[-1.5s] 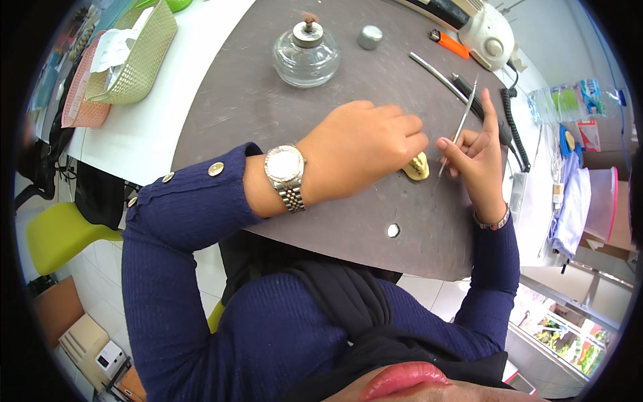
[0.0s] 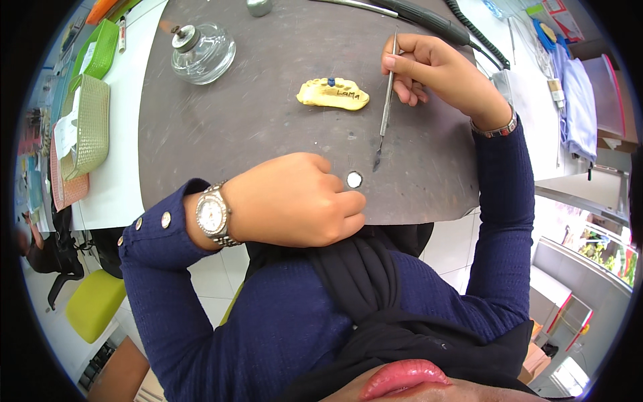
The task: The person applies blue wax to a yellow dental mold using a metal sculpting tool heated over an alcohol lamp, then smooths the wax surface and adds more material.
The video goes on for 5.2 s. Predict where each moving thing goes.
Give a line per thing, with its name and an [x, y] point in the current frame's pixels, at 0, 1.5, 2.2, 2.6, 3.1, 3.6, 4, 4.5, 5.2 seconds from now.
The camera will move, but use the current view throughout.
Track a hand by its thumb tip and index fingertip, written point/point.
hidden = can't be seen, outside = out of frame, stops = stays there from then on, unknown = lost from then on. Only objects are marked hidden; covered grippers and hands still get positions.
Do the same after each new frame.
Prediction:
metal sculpting tool: [389, 92] [391, 90] [393, 90] [393, 91] [395, 85] [413, 90] [413, 89] [407, 85] [406, 85]
left hand: [325, 222]/[327, 214] [346, 225]/[380, 167] [346, 226]/[384, 161] [347, 224]/[381, 157] [356, 220]/[383, 157] [361, 220]/[385, 158] stops
right hand: [385, 58]/[391, 75] [388, 55]/[391, 74] [387, 80]/[392, 76] [388, 77]/[391, 72] [395, 89]/[392, 70] [408, 140]/[399, 133] [407, 142]/[400, 136] [403, 141]/[399, 133] [398, 142]/[397, 132]

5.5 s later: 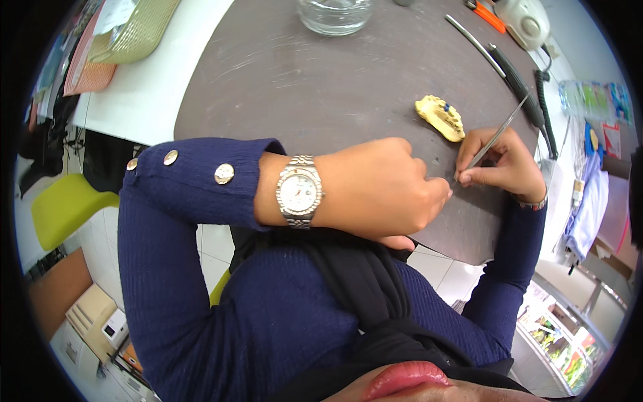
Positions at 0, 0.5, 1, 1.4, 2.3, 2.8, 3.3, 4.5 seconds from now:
metal sculpting tool: [493, 139] [536, 107] [547, 118] [541, 124] [522, 174] [518, 176] [517, 167] [511, 157]
yellow dental mold: [440, 118] [433, 118] [439, 112] [453, 138] [447, 142] [442, 151] [439, 154] [440, 158]
left hand: [404, 236]/[441, 194] [414, 125]/[435, 94] [429, 127]/[440, 100] [439, 149]/[463, 115] [437, 167]/[470, 120] [432, 174]/[464, 126] [432, 198]/[451, 127] [436, 211]/[453, 130]
right hand: [464, 178]/[467, 170] [522, 105]/[522, 108] [516, 109]/[523, 108] [523, 125]/[515, 110] [490, 157]/[519, 156] [485, 155]/[510, 153] [484, 153]/[505, 150] [483, 152]/[500, 148]

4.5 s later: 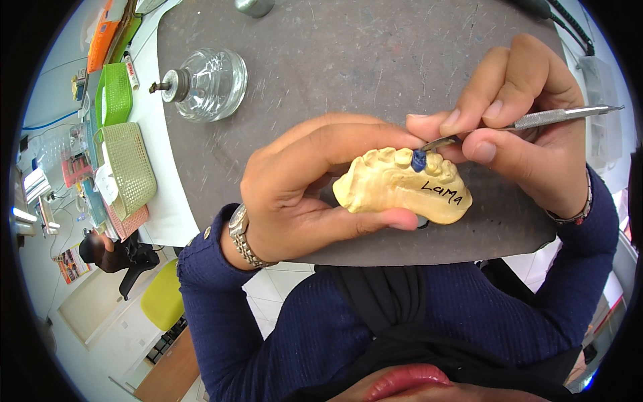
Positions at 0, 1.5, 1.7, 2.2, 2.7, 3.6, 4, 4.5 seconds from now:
metal sculpting tool: [522, 122] [528, 193] [530, 190] [529, 192] [526, 187] [528, 185] [529, 183] [527, 194]
left hand: [408, 266]/[399, 143] [405, 226]/[401, 141] [405, 227]/[398, 140] [404, 228]/[396, 141] [404, 227]/[393, 136] [403, 272]/[395, 143] [400, 275]/[395, 142] [398, 278]/[394, 145]
right hand: [471, 140]/[500, 112] [472, 171]/[485, 174] [471, 172]/[487, 171] [458, 169]/[485, 166] [468, 170]/[483, 165] [481, 170]/[499, 176] [476, 170]/[500, 173] [474, 172]/[497, 183]

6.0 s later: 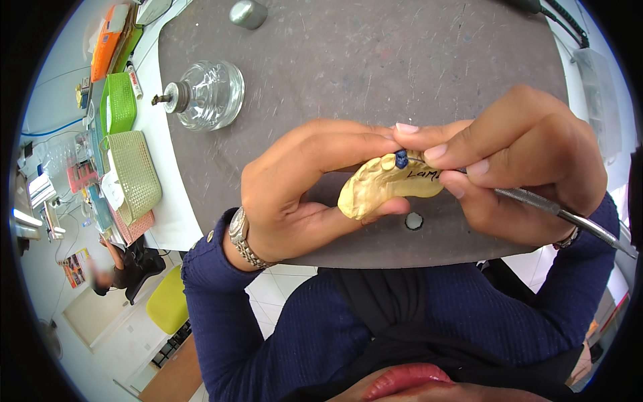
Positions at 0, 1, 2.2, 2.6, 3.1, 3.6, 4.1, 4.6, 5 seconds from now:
metal sculpting tool: [523, 196] [526, 197] [522, 177] [538, 122] [530, 194] [556, 100] [520, 30] outside [493, 2]
yellow dental mold: [390, 182] [387, 179] [389, 175] [390, 148] [394, 151] [401, 140] [400, 119] [402, 109] [393, 136]
left hand: [395, 220]/[386, 144] [394, 218]/[390, 148] [391, 211]/[390, 143] [392, 187]/[387, 123] [396, 184]/[393, 128] [399, 170]/[397, 120] [400, 142]/[391, 104] [408, 134]/[395, 77] [321, 206]/[293, 209]
right hand: [462, 173]/[480, 176] [465, 174]/[486, 176] [463, 168]/[483, 161] [486, 117]/[507, 107] [459, 176]/[477, 181] [477, 81]/[490, 70] [468, 15]/[471, 6] outside outside

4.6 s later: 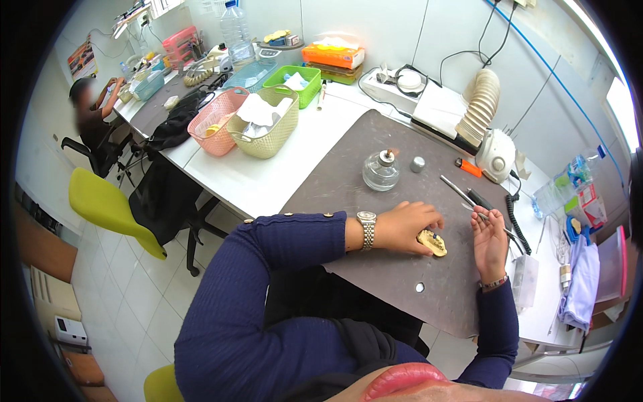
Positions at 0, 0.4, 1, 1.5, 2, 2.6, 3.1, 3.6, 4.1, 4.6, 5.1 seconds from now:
metal sculpting tool: [491, 222] [488, 222] [481, 230] [483, 233] [483, 236] [484, 236] [485, 237] [482, 235] [480, 233] [483, 234] [479, 226]
blue wax block: hidden hidden hidden hidden hidden [280, 45] [280, 45] [280, 42] [275, 40] [282, 9] [399, 199]
left hand: [428, 253]/[438, 230] [425, 233]/[434, 221] [250, 55]/[256, 53] [264, 51]/[274, 46] [264, 51]/[275, 40] [273, 51]/[275, 40] [274, 51]/[277, 40] [274, 45]/[276, 37] [273, 39]/[270, 34] [280, 11]/[273, 5] [366, 191]/[387, 180]
right hand: [492, 214]/[491, 211] [487, 216]/[487, 213] [476, 222]/[475, 221] [483, 225]/[481, 228] stops

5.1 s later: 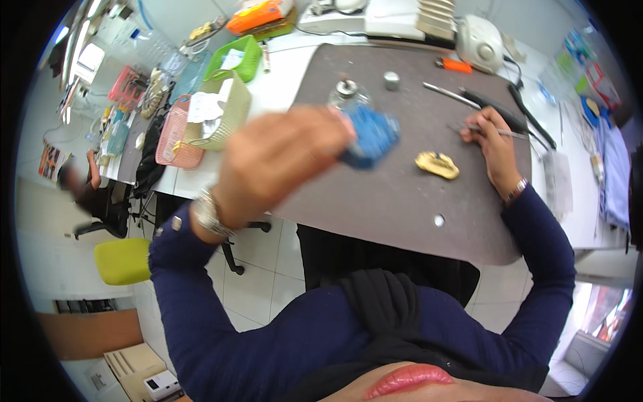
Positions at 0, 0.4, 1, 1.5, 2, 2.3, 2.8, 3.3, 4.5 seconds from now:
metal sculpting tool: [489, 130] [497, 117] [504, 106] [455, 62] [403, 61] [401, 66] [398, 69] [399, 69] [484, 105]
blue wax block: [368, 138] [458, 117] [428, 118] [433, 124] [437, 127] stops
left hand: [326, 144]/[340, 123] [437, 126]/[451, 117] [427, 139]/[419, 96] [431, 144]/[427, 106] [437, 148]/[431, 105] [440, 148]/[432, 104] [440, 147]/[431, 100] [442, 147]/[432, 103] [436, 149]/[440, 103]
right hand: [480, 118]/[475, 122] [495, 102]/[487, 105] [509, 102]/[502, 101] [465, 57]/[461, 59] [407, 59]/[409, 59] [407, 63]/[410, 64] [408, 65]/[411, 66] [408, 66]/[412, 67] [488, 102]/[490, 98]

